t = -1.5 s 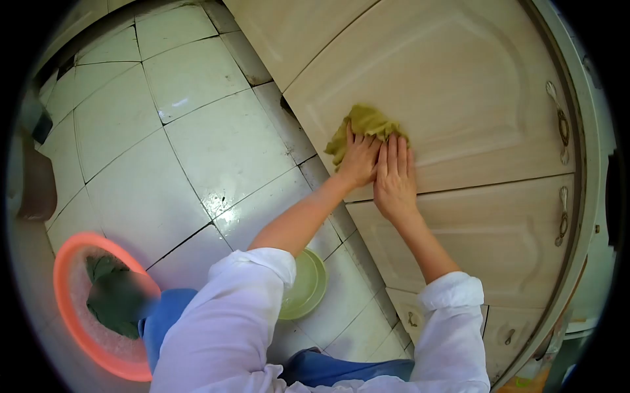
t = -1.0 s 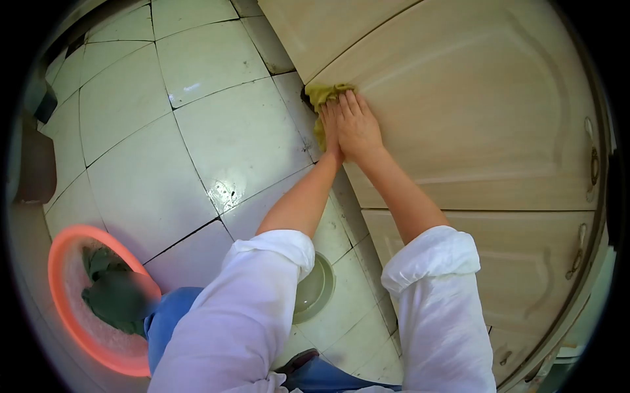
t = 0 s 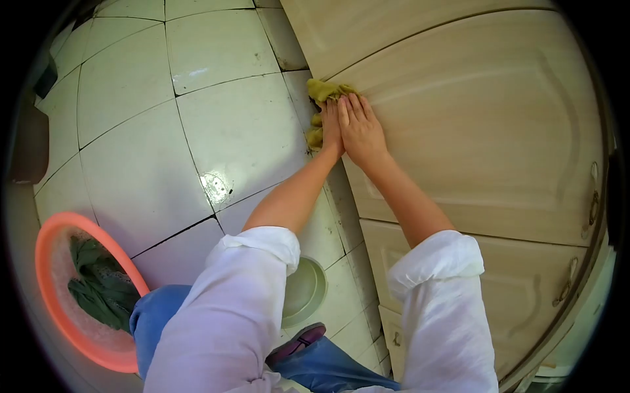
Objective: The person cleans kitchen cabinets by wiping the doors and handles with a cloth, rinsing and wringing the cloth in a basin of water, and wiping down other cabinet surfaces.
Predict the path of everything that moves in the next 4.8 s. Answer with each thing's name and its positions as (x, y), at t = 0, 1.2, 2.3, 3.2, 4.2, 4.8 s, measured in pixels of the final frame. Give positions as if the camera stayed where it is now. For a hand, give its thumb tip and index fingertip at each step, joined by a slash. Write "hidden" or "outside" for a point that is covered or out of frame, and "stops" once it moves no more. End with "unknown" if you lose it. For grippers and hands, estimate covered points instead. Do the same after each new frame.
yellow-green cleaning cloth: (323, 103) (315, 92) (328, 117) (347, 166) (338, 146) (341, 170)
left hand: (355, 113)/(342, 93) (320, 94)/(333, 89) (354, 125)/(344, 108) (359, 170)/(357, 159) (341, 143)/(347, 137) (351, 159)/(351, 149)
right hand: (345, 123)/(343, 96) (327, 108)/(325, 88) (345, 135)/(346, 111) (364, 191)/(361, 166) (354, 168)/(352, 146) (364, 181)/(358, 156)

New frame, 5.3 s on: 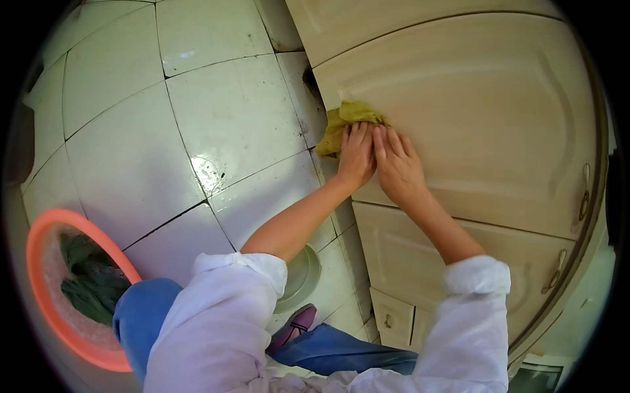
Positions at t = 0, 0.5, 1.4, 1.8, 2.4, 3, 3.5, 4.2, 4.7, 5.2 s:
yellow-green cleaning cloth: (346, 122) (349, 103) (356, 198) (345, 183) (373, 184) (374, 180) (501, 211) (511, 285) (561, 317) (508, 392)
beige cabinet door with metal handle: (472, 257) (472, 257) (472, 257) (472, 257) (472, 257) (472, 257) (472, 257) (472, 257) (474, 287) (459, 326)
left hand: (376, 144)/(371, 119) (374, 127)/(369, 100) (382, 203)/(371, 187) (350, 185)/(362, 180) (408, 208)/(399, 185) (403, 209)/(401, 184) (497, 247)/(511, 226) (517, 285)/(523, 271) (566, 319)/(572, 297) outside/(514, 392)
right hand: (377, 156)/(376, 128) (380, 141)/(380, 113) (381, 220)/(378, 198) (363, 208)/(362, 187) (407, 217)/(404, 191) (403, 221)/(406, 200) (502, 273)/(518, 254) (510, 321)/(531, 318) (530, 343)/(551, 339) outside

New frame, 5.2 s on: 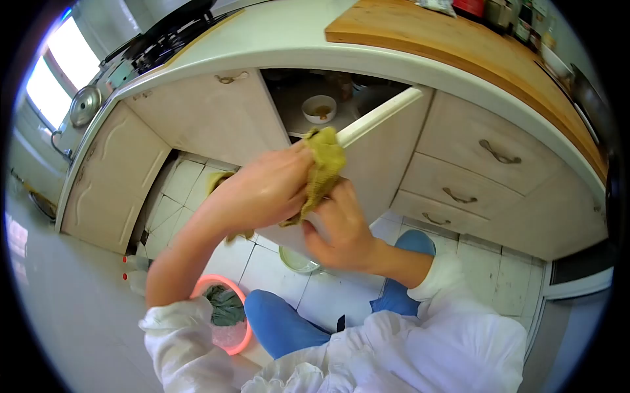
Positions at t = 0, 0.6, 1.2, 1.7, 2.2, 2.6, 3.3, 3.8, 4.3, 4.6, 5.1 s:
yellow-green cleaning cloth: (319, 169) (446, 213) (445, 143) (434, 106) (437, 110) (440, 119) (441, 110) (441, 103) (438, 111) (445, 189) (440, 111)
beige cabinet door with metal handle: (369, 172) (408, 225) (403, 209) (396, 194) (398, 198) (397, 195) (397, 203) (401, 198) (397, 202) (399, 219) (401, 204)
left hand: (296, 181)/(292, 167) (433, 254)/(438, 201) (413, 154)/(445, 127) (413, 112)/(426, 89) (402, 123)/(426, 103) (406, 140)/(428, 113) (426, 135)/(437, 99) (414, 122)/(432, 92) (411, 123)/(430, 94) (401, 216)/(428, 181) (410, 142)/(433, 107)
right hand: (309, 219)/(301, 197) (452, 235)/(470, 218) (458, 169)/(464, 145) (452, 127)/(452, 105) (461, 140)/(460, 120) (460, 151)/(460, 133) (456, 138)/(460, 103) (458, 132)/(457, 102) (455, 128)/(452, 100) (458, 198)/(459, 176) (446, 147)/(453, 111)

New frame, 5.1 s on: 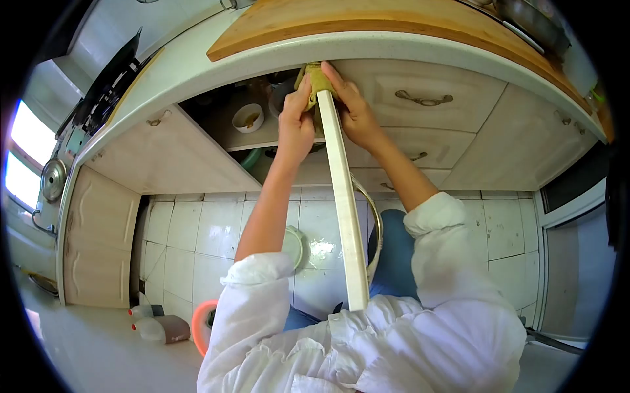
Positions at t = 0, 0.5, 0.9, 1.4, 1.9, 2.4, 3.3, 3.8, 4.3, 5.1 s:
yellow-green cleaning cloth: (318, 82) (319, 82) (309, 169) (185, 206) (163, 234) (224, 232) (216, 168) (165, 161) (189, 176) (200, 167)
beige cabinet door with metal handle: (344, 182) (338, 177) (318, 217) (264, 190) (242, 203) (248, 155) (250, 138) (213, 173) (201, 180) (202, 173)
left hand: (304, 123)/(311, 82) (302, 124)/(310, 86) (283, 216)/(290, 167) (171, 252)/(173, 225) (161, 263)/(156, 232) (156, 162)/(166, 147) (218, 167)/(206, 162) (163, 148)/(152, 149) (181, 172)/(182, 167) (220, 148)/(205, 143)
right hand: (341, 112)/(325, 76) (348, 110)/(328, 75) (342, 209)/(317, 172) (210, 248)/(181, 233) (170, 257)/(154, 231) (225, 206)/(228, 213) (200, 131)/(182, 119) (194, 160)/(172, 153) stops

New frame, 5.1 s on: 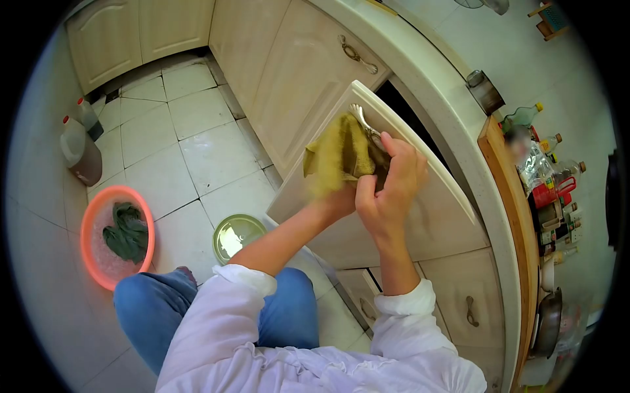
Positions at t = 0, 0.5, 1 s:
yellow-green cleaning cloth: (341, 154) (346, 171) (366, 195)
beige cabinet door with metal handle: (372, 196) (381, 209) (395, 215)
left hand: (379, 177)/(378, 153) (377, 198)/(378, 175) (375, 228)/(384, 197)
right hand: (378, 175)/(384, 135) (382, 178)/(389, 143) (379, 208)/(383, 177)

